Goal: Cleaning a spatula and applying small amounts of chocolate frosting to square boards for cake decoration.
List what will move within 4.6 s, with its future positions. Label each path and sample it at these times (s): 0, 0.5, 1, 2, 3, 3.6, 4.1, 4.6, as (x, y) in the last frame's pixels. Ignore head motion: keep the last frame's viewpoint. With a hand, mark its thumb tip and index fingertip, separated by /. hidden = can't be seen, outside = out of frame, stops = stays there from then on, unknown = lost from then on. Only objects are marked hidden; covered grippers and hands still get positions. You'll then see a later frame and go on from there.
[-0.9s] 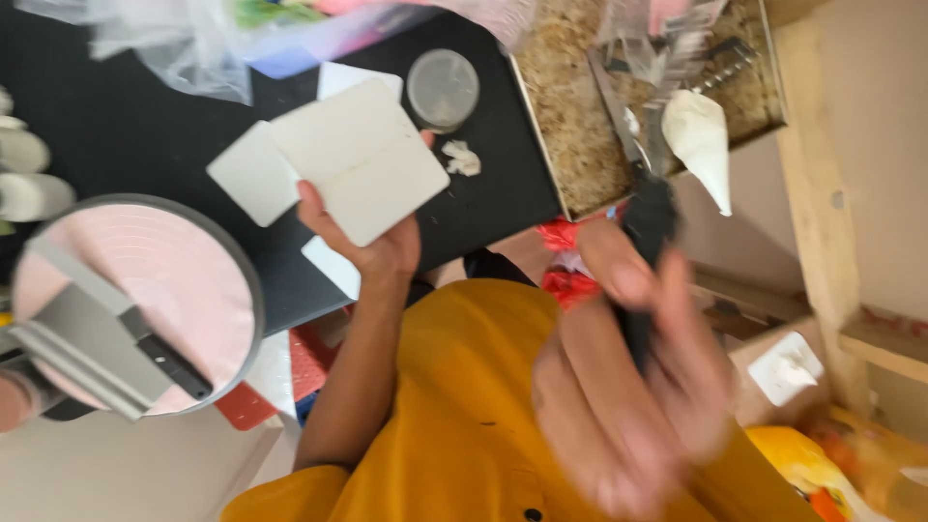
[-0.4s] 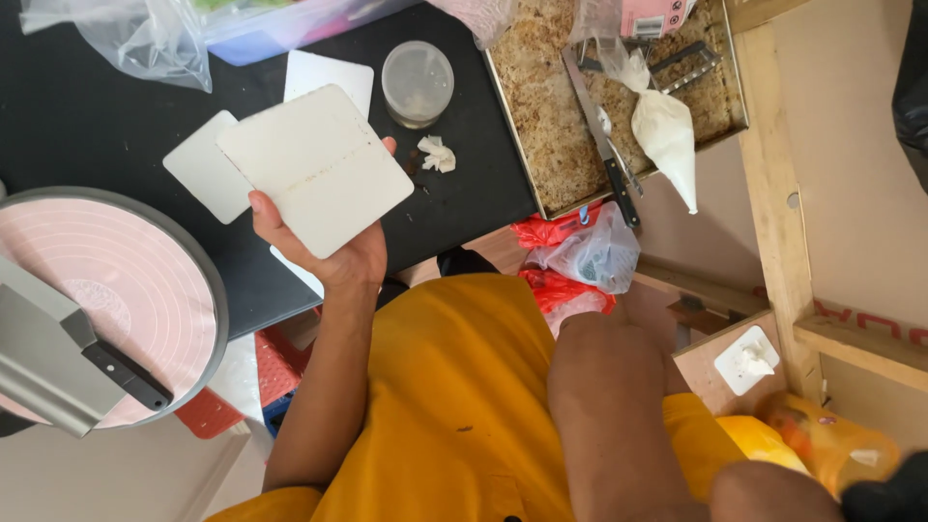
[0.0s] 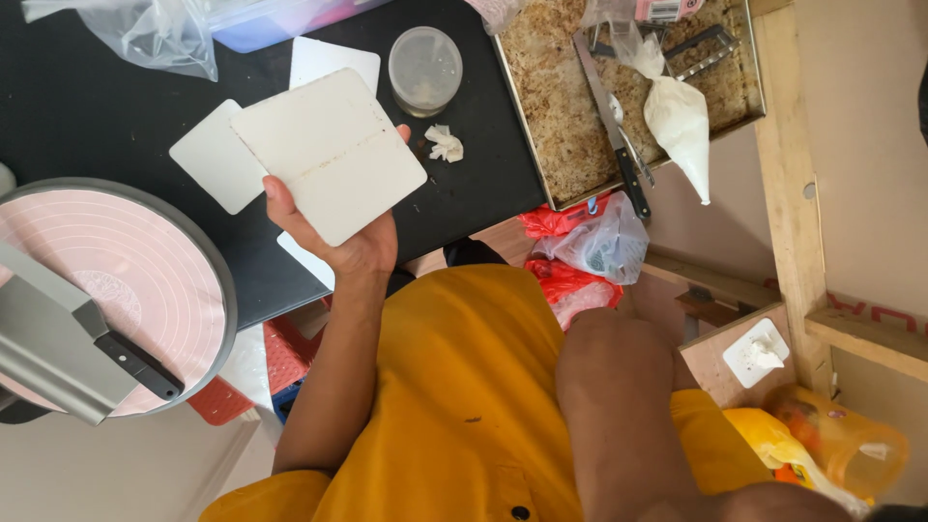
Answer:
white square cake board: (328, 155) (309, 161) (343, 152) (377, 153) (515, 135) stops
small black-handled spatula: (502, 194) (466, 186) (458, 199) (447, 190) (637, 156) (532, 148) (488, 141) (497, 113)
small crumpled white tissue: (444, 144) (444, 144) (444, 144) (444, 144) (444, 144) (455, 155) (448, 164) (450, 172)
left hand: (257, 187)/(293, 108) (256, 204)/(295, 116) (298, 214)/(337, 113) (313, 188)/(355, 116) (477, 186)/(467, 159) (458, 168)/(444, 166) (459, 180)/(445, 188) (446, 178)/(439, 182)
right hand: (702, 352)/(619, 395) (505, 230)/(508, 249) (490, 237)/(483, 236) (484, 227)/(471, 227) (619, 199)/(628, 193) (507, 182)/(524, 166) (490, 186)/(490, 187) (482, 172)/(496, 165)

